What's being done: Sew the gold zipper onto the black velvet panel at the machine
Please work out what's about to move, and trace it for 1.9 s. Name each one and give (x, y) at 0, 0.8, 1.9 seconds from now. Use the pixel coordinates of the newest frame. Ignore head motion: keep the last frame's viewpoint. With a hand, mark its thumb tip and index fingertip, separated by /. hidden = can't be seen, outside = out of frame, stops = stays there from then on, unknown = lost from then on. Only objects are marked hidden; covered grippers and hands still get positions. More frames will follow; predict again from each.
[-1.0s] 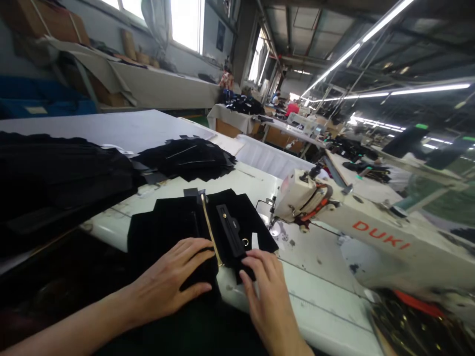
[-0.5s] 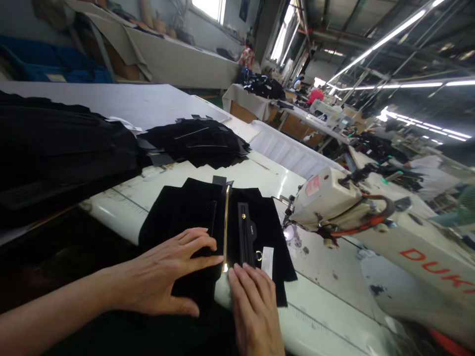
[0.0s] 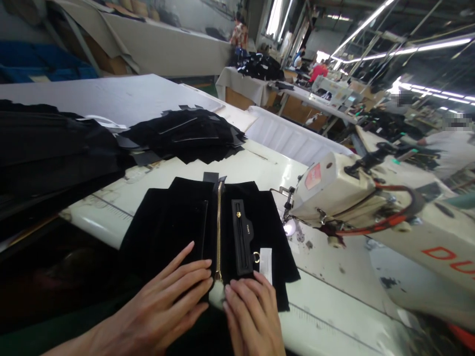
left hand: (200, 303)/(216, 291) (199, 281)/(211, 280) (190, 281)/(221, 275)
right hand: (236, 299)/(225, 291) (234, 302)/(223, 286) (234, 309)/(222, 285)

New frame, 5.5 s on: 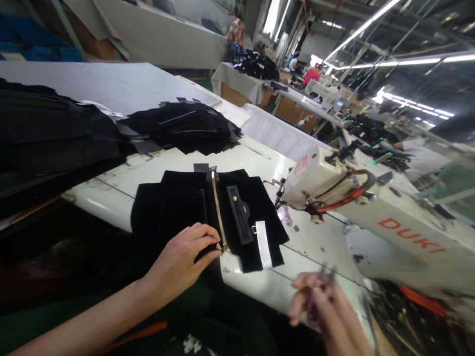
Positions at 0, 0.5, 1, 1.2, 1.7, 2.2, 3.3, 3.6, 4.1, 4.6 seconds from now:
pink thread snips: (322, 291) (236, 265) (232, 261) (232, 261) (231, 259) (230, 253) (232, 255) (231, 253) (248, 259) (231, 251)
left hand: (217, 249)/(219, 252) (219, 247)/(219, 251) (219, 247)/(220, 252) (219, 247)/(220, 252) (219, 247)/(220, 252) (220, 246)/(222, 252) (222, 246)/(223, 251) (221, 246)/(223, 252) (221, 240)/(223, 245) (222, 242)/(222, 246)
right hand: (310, 281)/(290, 263) (230, 263)/(232, 277) (229, 265)/(230, 275) (230, 265)/(231, 275) (232, 265)/(231, 274) (233, 258)/(231, 266) (235, 260)/(234, 267) (236, 257)/(233, 265) (241, 257)/(244, 269) (233, 255)/(233, 262)

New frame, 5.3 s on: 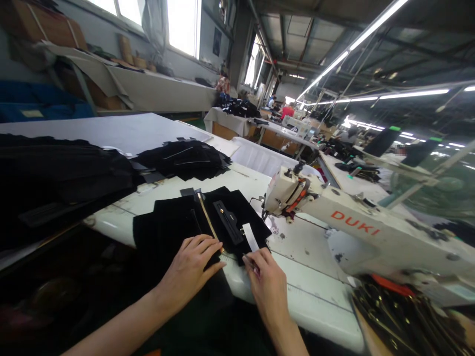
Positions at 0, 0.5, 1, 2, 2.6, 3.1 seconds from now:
black velvet panel with gold zipper: (206, 227) (198, 211) (211, 209) (246, 244) (255, 217) (256, 210)
pink thread snips: (252, 263) (237, 270) (466, 260) (455, 266) stops
left hand: (222, 260)/(225, 246) (208, 236)/(214, 232) (216, 239)/(220, 237) (237, 271)/(253, 277) (260, 235)/(266, 238) (263, 229)/(266, 230)
right hand: (250, 260)/(245, 262) (238, 277)/(235, 271) outside/(473, 250) (260, 254)/(259, 241) (269, 238)/(268, 226) (265, 235)/(264, 229)

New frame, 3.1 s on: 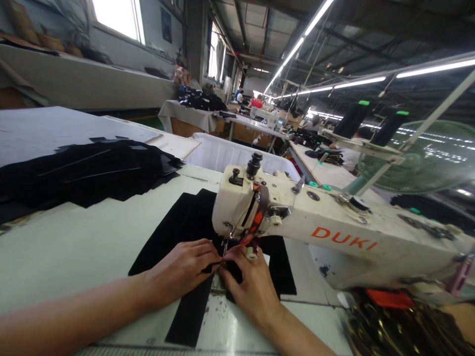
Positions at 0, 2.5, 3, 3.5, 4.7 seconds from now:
black velvet panel with gold zipper: (208, 235) (205, 223) (202, 220) (206, 228) (205, 228)
left hand: (219, 266)/(224, 265) (207, 264)/(217, 258) (219, 266)/(215, 257) (207, 268)/(221, 262) (201, 267)/(222, 256)

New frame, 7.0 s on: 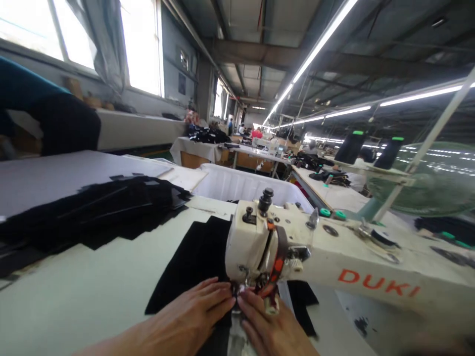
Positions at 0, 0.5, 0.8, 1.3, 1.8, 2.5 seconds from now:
left hand: (209, 317)/(241, 303) (227, 299)/(235, 299) (225, 297)/(233, 296) (227, 301)/(235, 298) (218, 310)/(237, 305) (217, 309)/(239, 300)
right hand: (242, 317)/(234, 299) (240, 299)/(235, 301) (239, 301)/(237, 299) (239, 297)/(238, 300) (241, 302)/(238, 299) (242, 301)/(235, 295)

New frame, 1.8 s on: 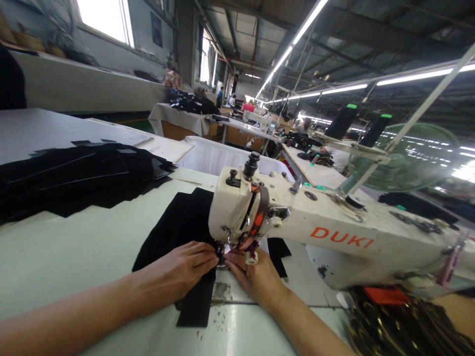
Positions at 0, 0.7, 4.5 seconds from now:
black velvet panel with gold zipper: (200, 232) (202, 230) outside
left hand: (205, 268)/(223, 263) (204, 267)/(224, 259) outside/(143, 314)
right hand: (226, 260)/(224, 258) (228, 259)/(221, 256) outside

